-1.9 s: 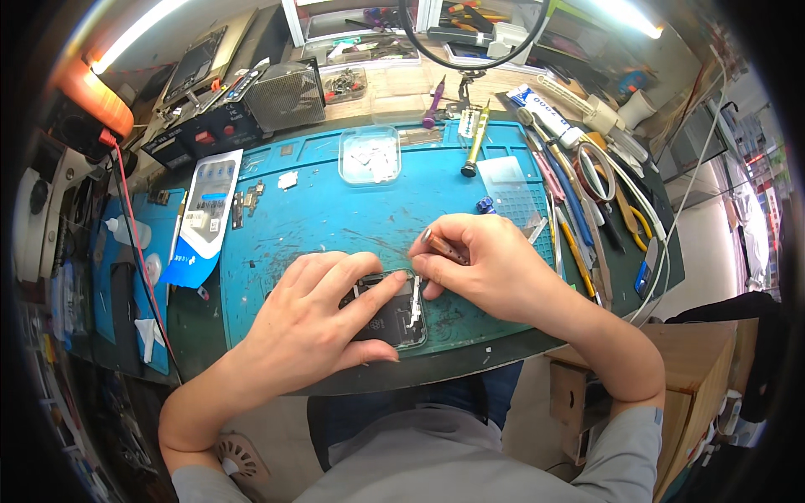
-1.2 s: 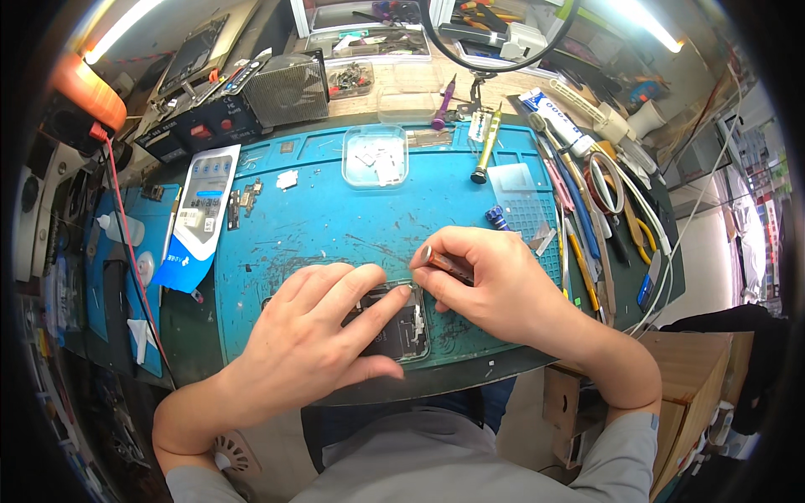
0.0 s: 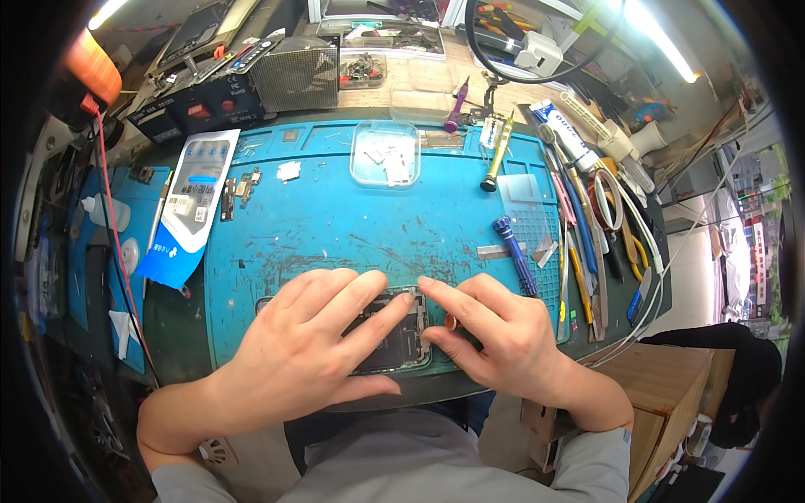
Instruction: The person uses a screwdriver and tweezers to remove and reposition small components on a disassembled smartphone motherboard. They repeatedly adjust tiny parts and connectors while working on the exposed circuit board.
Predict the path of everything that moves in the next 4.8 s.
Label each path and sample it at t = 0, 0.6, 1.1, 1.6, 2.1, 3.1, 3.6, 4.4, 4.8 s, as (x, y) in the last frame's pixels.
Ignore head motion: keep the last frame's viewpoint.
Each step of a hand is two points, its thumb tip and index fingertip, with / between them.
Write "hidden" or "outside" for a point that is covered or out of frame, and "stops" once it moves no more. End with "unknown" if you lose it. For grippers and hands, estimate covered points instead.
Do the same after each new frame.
silver and copper precision screwdriver: (458, 327) (453, 342) (450, 342) (449, 354) (448, 358) (460, 388) (465, 394) stops
left hand: (389, 389)/(402, 302) (391, 388)/(400, 306) (391, 389)/(398, 298) (391, 388)/(404, 301) (394, 388)/(408, 302) (388, 392)/(413, 338) stops
right hand: (431, 335)/(425, 284) (429, 343)/(418, 300) (429, 345)/(417, 301) (431, 351)/(421, 316) (432, 351)/(422, 317) (458, 365)/(431, 346) (465, 373)/(435, 357) (461, 376)/(431, 356) (460, 374)/(430, 353)

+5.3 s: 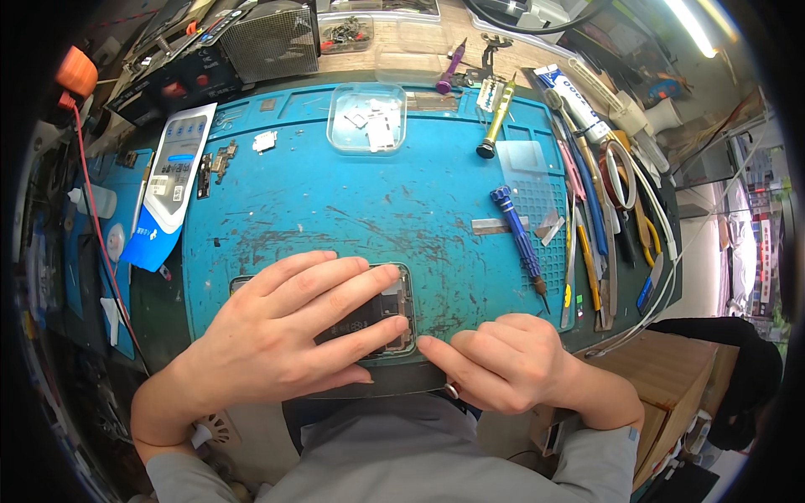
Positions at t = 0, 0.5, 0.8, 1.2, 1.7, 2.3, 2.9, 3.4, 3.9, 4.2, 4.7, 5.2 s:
silver and copper precision screwdriver: (454, 389) (501, 388) (467, 411) (462, 410) (459, 410) (459, 409) (461, 409) (460, 409) (457, 408) (456, 408) (456, 408) (479, 402)
right hand: (456, 361)/(424, 341) (445, 402)/(464, 346) (416, 401)/(436, 370) (409, 400)/(434, 370) (410, 399)/(433, 371) (411, 399)/(432, 373) (413, 398)/(434, 373) (412, 399)/(433, 373) (412, 397)/(431, 373) (412, 397)/(429, 375) (413, 396)/(430, 373) (433, 397)/(447, 366)

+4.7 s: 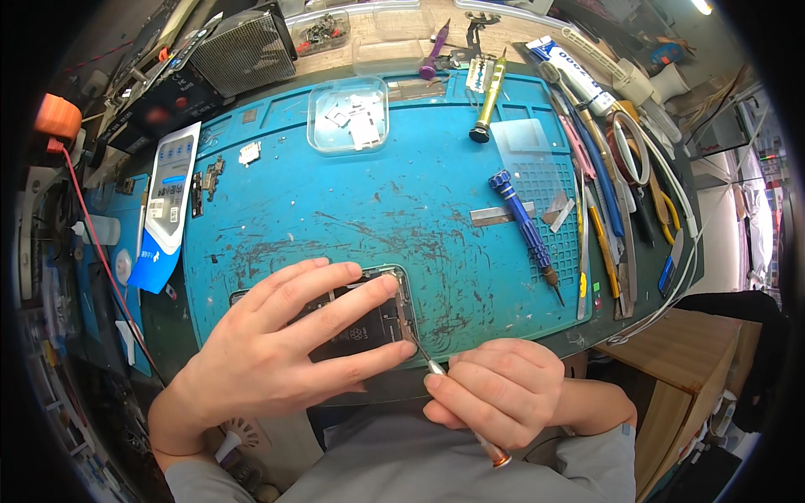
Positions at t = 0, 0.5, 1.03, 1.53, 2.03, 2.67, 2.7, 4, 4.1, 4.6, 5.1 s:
silver and copper precision screwdriver: (465, 412) (488, 406) (429, 157) (397, 174) (427, 163) (477, 346) (477, 344) (470, 351) (471, 350) (474, 351) (477, 340)
left hand: (358, 387)/(401, 349) (349, 384)/(406, 352) (367, 388)/(415, 348) (374, 396)/(416, 346) (376, 395)/(415, 348) (377, 380)/(415, 343) (377, 380)/(415, 343) (368, 375)/(418, 341) (368, 375)/(418, 341) (373, 383)/(416, 341) (368, 387)/(404, 344)
right hand: (420, 402)/(437, 377) (440, 402)/(453, 370) (385, 179)/(426, 73) (373, 189)/(396, 116) (392, 180)/(430, 84) (448, 354)/(511, 265) (448, 352)/(512, 264) (432, 366)/(496, 284) (432, 364)/(497, 283) (438, 363)/(505, 278) (436, 353)/(489, 290)

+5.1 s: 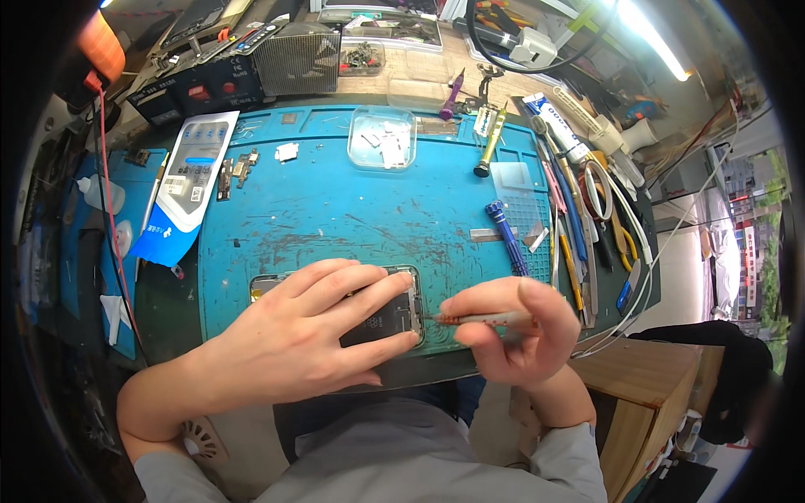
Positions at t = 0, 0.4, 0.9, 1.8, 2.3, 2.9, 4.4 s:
silver and copper precision screwdriver: (484, 319) (476, 333) (440, 354) hidden hidden hidden (423, 168)
left hand: (367, 380)/(407, 338) (364, 381)/(412, 342) (362, 366)/(400, 335) (360, 377)/(389, 338) (344, 380)/(391, 338) (344, 377)/(391, 336) (298, 224)/(297, 208)
right hand: (445, 337)/(499, 276) (432, 355)/(465, 307) (425, 373)/(406, 358) (423, 352)/(402, 317) (433, 348)/(414, 306) (436, 329)/(445, 285) (434, 165)/(443, 118)

